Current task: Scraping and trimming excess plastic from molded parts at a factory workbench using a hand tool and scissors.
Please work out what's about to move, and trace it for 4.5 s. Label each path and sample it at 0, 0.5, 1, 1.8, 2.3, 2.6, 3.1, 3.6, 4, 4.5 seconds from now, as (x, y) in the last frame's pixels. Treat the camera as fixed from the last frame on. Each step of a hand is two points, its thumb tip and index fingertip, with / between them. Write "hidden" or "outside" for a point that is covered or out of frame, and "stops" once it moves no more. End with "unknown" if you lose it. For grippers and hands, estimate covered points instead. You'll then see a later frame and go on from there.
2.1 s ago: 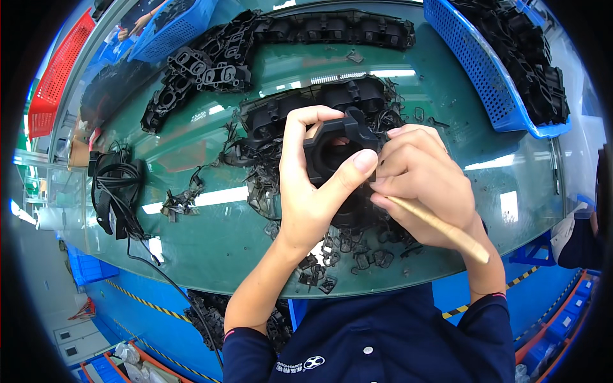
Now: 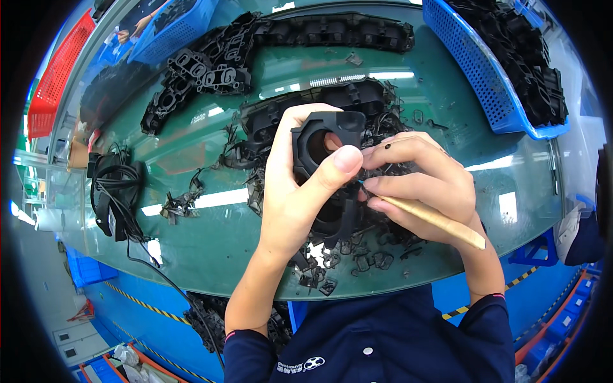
black molded part with two round holes: (329, 168) (335, 170) (336, 172) (331, 175) (330, 176) (327, 172) (350, 171) (344, 170) (349, 173) (348, 173)
wooden-handled scraping knife: (423, 214) (418, 222) (405, 232) (396, 239) (444, 198) (426, 192) (418, 195) (474, 196) (451, 191) (435, 202)
left hand: (359, 150)/(336, 114) (374, 159)/(341, 120) (370, 149)/(341, 124) (357, 138)/(341, 130) (347, 139)/(340, 125) (346, 151)/(328, 117) (387, 195)/(343, 124) (368, 184)/(350, 128) (383, 199)/(359, 135) (382, 201)/(362, 135)
right hand: (371, 204)/(375, 185) (375, 200)/(373, 182) (373, 194)/(373, 185) (369, 192)/(374, 191) (395, 169)/(405, 153) (381, 169)/(381, 169) (375, 177)/(380, 178) (427, 149)/(412, 125) (407, 155)/(419, 137) (399, 165)/(404, 157)

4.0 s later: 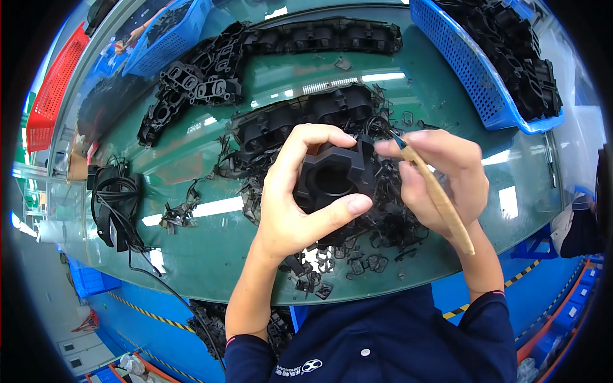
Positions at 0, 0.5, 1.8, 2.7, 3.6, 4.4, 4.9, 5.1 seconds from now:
black molded part with two round holes: (335, 180) (334, 180) (339, 187) (342, 181) (338, 181) (324, 172) stops
wooden-handled scraping knife: (438, 193) (423, 205) (458, 143) (430, 224) (463, 173) (393, 249) (372, 260) (385, 253)
left hand: (369, 204)/(344, 142) (369, 206)/(346, 143) (368, 200)/(358, 151) (370, 214)/(357, 151) (351, 192)/(344, 136) (278, 135)/(329, 144) (284, 144)/(322, 152) (286, 141)/(325, 151)
right hand: (394, 159)/(402, 141) (386, 169)/(389, 162) (422, 135)/(422, 131) (383, 198)/(389, 189) (419, 165)/(423, 153) (348, 234)/(351, 219) (352, 226)/(360, 221) (357, 216)/(362, 214)

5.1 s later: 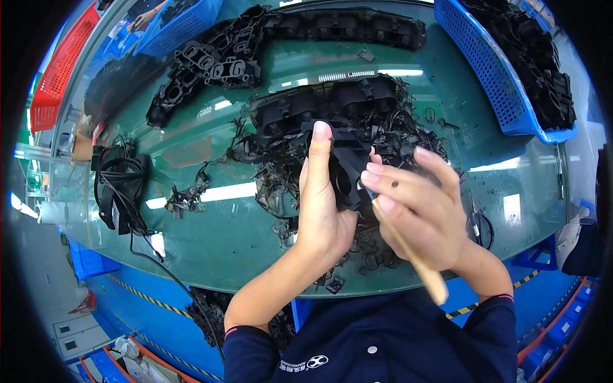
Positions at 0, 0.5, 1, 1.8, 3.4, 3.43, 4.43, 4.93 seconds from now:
black molded part with two round holes: (347, 165) (343, 162) (351, 145) (348, 121) (350, 123) (348, 123) (319, 140) (318, 138)
wooden-handled scraping knife: (408, 249) (416, 243) (471, 178) (460, 191) (500, 136) (499, 136) (449, 190) (428, 214)
left hand: (310, 127)/(349, 140) (308, 120)/(339, 134) (301, 112)/(348, 105) (342, 133)/(345, 104) (352, 131)/(362, 111) (345, 129)/(358, 110) (319, 112)/(284, 88) (337, 116)/(278, 83)
right hand: (381, 209)/(388, 208) (381, 205)/(384, 194) (427, 160)/(438, 148) (412, 175)/(423, 159) (463, 117)/(463, 109) (462, 116)/(461, 108) (403, 155)/(384, 148) (394, 175)/(400, 165)

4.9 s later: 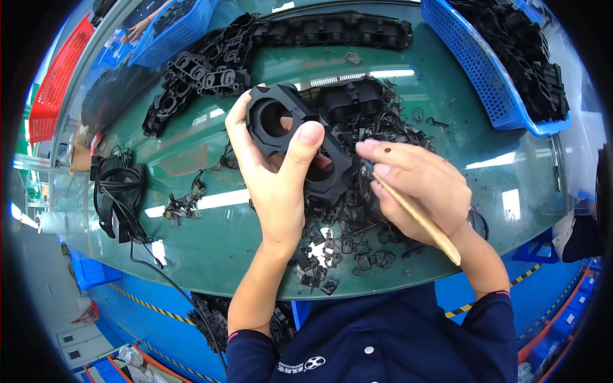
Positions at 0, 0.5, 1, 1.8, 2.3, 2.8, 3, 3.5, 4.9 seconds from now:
black molded part with two round holes: (302, 144) (302, 145) (303, 145) (305, 134) (317, 139) (318, 142) (324, 147) (343, 150) (361, 188)
wooden-handled scraping knife: (414, 213) (407, 218) (423, 193) (442, 192) (423, 176) (468, 169) (469, 162) (445, 174) (468, 175)
left hand: (318, 121)/(263, 92) (335, 132)/(256, 93) (312, 123)/(267, 97) (290, 135)/(276, 99) (330, 155)/(274, 101) (319, 158)/(290, 99) (324, 162)/(304, 101) (371, 191)/(310, 96) (280, 118)/(384, 131)
right hand: (380, 175)/(382, 166) (367, 186)/(375, 175) (380, 172)/(385, 163) (396, 163)/(404, 148) (379, 161)/(395, 147) (437, 140)/(432, 163) (431, 129)/(426, 136) (403, 143)/(401, 127) (431, 141)/(427, 131)

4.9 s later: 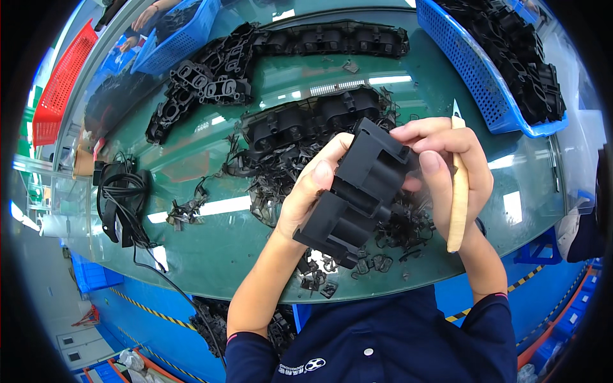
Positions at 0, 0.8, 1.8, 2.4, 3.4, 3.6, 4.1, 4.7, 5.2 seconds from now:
black molded part with two round holes: (356, 193) (350, 205) (392, 154) (322, 131) (393, 149) (390, 154) (387, 187) (343, 205) (309, 210)
wooden-handled scraping knife: (460, 179) (463, 201) (460, 165) (422, 175) (401, 197) stops
left hand: (279, 128)/(379, 138) (299, 153)/(386, 173) (363, 184)/(363, 134) (337, 163)/(314, 100) (383, 160)/(370, 138) (378, 158)/(374, 150) (371, 224)/(387, 110) (318, 210)/(376, 181) (280, 210)/(351, 179)
right hand: (423, 148)/(419, 138) (413, 207)/(418, 178) (413, 136)/(419, 101) (414, 175)/(419, 171) (423, 121)/(410, 125) (426, 130)/(412, 130) (433, 149)/(403, 146) (377, 183)/(344, 185) (465, 216)/(474, 212)

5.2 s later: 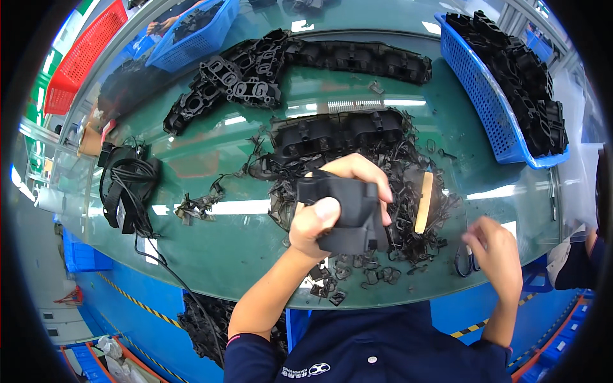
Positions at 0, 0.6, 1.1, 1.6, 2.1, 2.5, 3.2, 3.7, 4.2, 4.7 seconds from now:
black molded part with two round holes: (345, 213) (358, 227) (362, 228) stops
dark blue-handled scissors: (466, 252) (500, 252) (454, 257) (456, 254) (460, 251) (460, 248) stops
left hand: (325, 209)/(381, 190) (344, 223)/(374, 195) (354, 221)/(373, 195) unknown
right hand: (468, 236)/(477, 232) (492, 262)/(502, 232) (468, 274)/(472, 239) (477, 270)/(477, 235) (482, 271)/(479, 234) (487, 262)/(477, 228) (482, 256)/(472, 229) (482, 259)/(474, 230) (484, 259)/(475, 232) (479, 262)/(476, 232)

